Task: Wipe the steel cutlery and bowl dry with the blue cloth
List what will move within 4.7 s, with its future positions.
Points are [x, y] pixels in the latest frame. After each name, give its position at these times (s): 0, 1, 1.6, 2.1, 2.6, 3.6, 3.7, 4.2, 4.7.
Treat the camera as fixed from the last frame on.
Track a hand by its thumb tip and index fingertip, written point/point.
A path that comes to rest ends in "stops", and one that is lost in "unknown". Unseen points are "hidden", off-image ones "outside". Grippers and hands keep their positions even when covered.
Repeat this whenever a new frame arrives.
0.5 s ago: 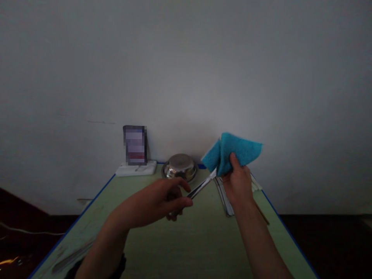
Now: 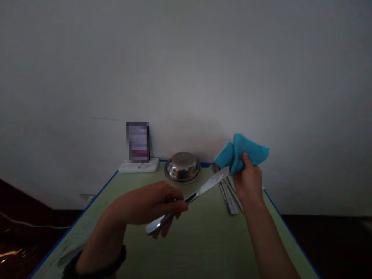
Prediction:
blue cloth: [241, 153] [264, 183] [265, 186] [250, 191] [215, 199] [207, 210] [208, 208] [222, 201] [234, 192]
steel table knife: [191, 198] [218, 184] [223, 185] [215, 186] stops
steel table knife: [70, 259] [70, 259] [70, 259] [70, 259] [70, 259] [135, 241] [134, 241] [159, 248] [217, 253]
left hand: [188, 203]/[177, 219] [226, 192]/[222, 188] [226, 193]/[222, 187] [223, 200]/[219, 202] [151, 206]/[152, 201] [136, 223]/[136, 221] [134, 224]/[134, 222] [147, 227]/[143, 233] [190, 223]/[190, 226]
right hand: [244, 152]/[241, 151] [266, 182]/[261, 185] [269, 185]/[264, 190] [256, 191]/[255, 184] [227, 197]/[217, 194] [219, 199]/[217, 191] [221, 198]/[219, 190] [237, 193]/[236, 184] [225, 211]/[222, 199]

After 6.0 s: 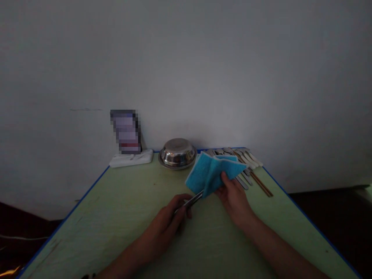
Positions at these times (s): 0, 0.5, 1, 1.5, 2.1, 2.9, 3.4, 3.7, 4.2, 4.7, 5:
blue cloth: [213, 173] [224, 177] [215, 188] [205, 199] [204, 199] [206, 193] [211, 188] [186, 204] [213, 179] [220, 168] [209, 126]
steel table knife: [198, 197] [210, 194] [197, 184] [191, 201] [192, 199] [202, 190] [194, 197] [207, 174] [198, 209] [199, 195] [194, 158]
left hand: [187, 210]/[194, 200] [187, 223]/[200, 218] [178, 204]/[186, 199] [167, 197]/[164, 195] [141, 155]/[134, 145] [188, 215]/[187, 212] [186, 213]/[188, 218] [185, 225]/[192, 224] [190, 221]/[193, 220] [185, 211]/[189, 198] [186, 179]/[182, 191]
right hand: [222, 172]/[218, 173] [243, 167]/[228, 163] unknown

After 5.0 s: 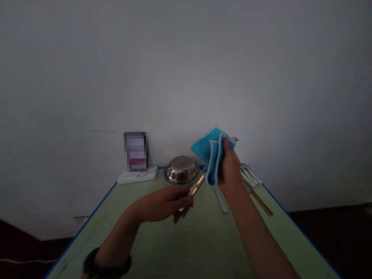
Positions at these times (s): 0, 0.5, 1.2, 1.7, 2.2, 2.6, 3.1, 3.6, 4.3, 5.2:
blue cloth: [213, 153] [196, 161] [192, 161] [200, 179] [215, 169] [206, 179] [207, 162] [206, 149] [206, 152] [198, 163]
steel table knife: [201, 181] [190, 165] [193, 149] [177, 154] [173, 156] [183, 161] [189, 165] [194, 158] [190, 160] [193, 165]
left hand: [194, 199]/[191, 210] [191, 190]/[187, 185] [178, 165]/[175, 177] [173, 162]/[171, 161] [168, 165]/[168, 161] [175, 170]/[177, 166] [188, 169]/[189, 166] [188, 166]/[189, 163] [187, 169]/[187, 168] [190, 183]/[186, 196]
right hand: [225, 141]/[215, 143] [208, 145]/[199, 145] [202, 175]/[199, 150] [211, 179]/[202, 170] [218, 161]/[216, 154] [212, 167]/[212, 139] [208, 152]/[233, 136] [208, 147]/[201, 154] [205, 153]/[203, 150] [205, 155]/[196, 155]

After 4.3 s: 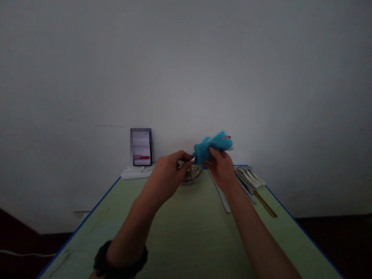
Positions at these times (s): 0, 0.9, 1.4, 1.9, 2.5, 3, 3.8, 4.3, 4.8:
blue cloth: [212, 147] [204, 158] [224, 152] [216, 155] [205, 159] [229, 156] [220, 154] [198, 168] [214, 179]
steel table knife: [196, 154] [199, 160] [212, 168] [201, 160] [201, 163] [212, 176] [213, 167] [192, 152] [192, 160]
left hand: [194, 163]/[193, 162] [196, 177]/[192, 189] unknown
right hand: [211, 148]/[209, 146] [211, 151]/[202, 150] [236, 146]/[225, 140] unknown

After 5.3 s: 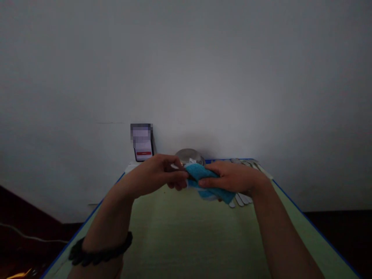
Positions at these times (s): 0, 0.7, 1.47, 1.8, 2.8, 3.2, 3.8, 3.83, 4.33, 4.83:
blue cloth: [208, 182] [232, 179] [230, 178] [226, 178] [211, 144] [224, 143] [222, 145] [224, 146] [200, 155] [229, 142]
steel table knife: [189, 174] [202, 178] [201, 172] [199, 173] [202, 161] [202, 161] [200, 163] [202, 163] [194, 159] [204, 160]
left hand: [188, 173]/[185, 176] [167, 177]/[168, 188] [163, 167]/[161, 177] [168, 168]/[165, 179] [199, 182]/[197, 192] [192, 175]/[188, 187] [189, 178]/[181, 191] [190, 179]/[181, 192] [187, 175]/[178, 188] [188, 172]/[183, 180]
right hand: [201, 183]/[201, 182] [227, 187]/[224, 184] [226, 186]/[221, 182] [220, 184]/[218, 184] [219, 133]/[210, 134] [232, 136]/[224, 133] [235, 140]/[221, 133] [237, 140]/[223, 133] [212, 146]/[198, 144] [243, 134]/[231, 133]

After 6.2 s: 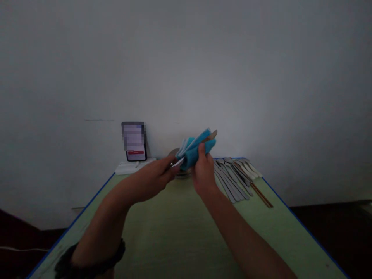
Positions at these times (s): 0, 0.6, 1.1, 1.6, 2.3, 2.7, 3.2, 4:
blue cloth: hidden [226, 138] [216, 137] [214, 140] [220, 142] [193, 149] [199, 147] [193, 148]
steel table knife: [189, 155] [188, 156] [188, 147] [190, 151] [191, 160] [191, 153] [197, 154] [195, 152]
left hand: [181, 168]/[181, 173] [168, 168]/[167, 174] [173, 162]/[171, 170] [180, 166]/[179, 174] [175, 172]/[174, 179] [183, 167]/[182, 172] [184, 174]/[183, 182] [185, 164]/[178, 176]

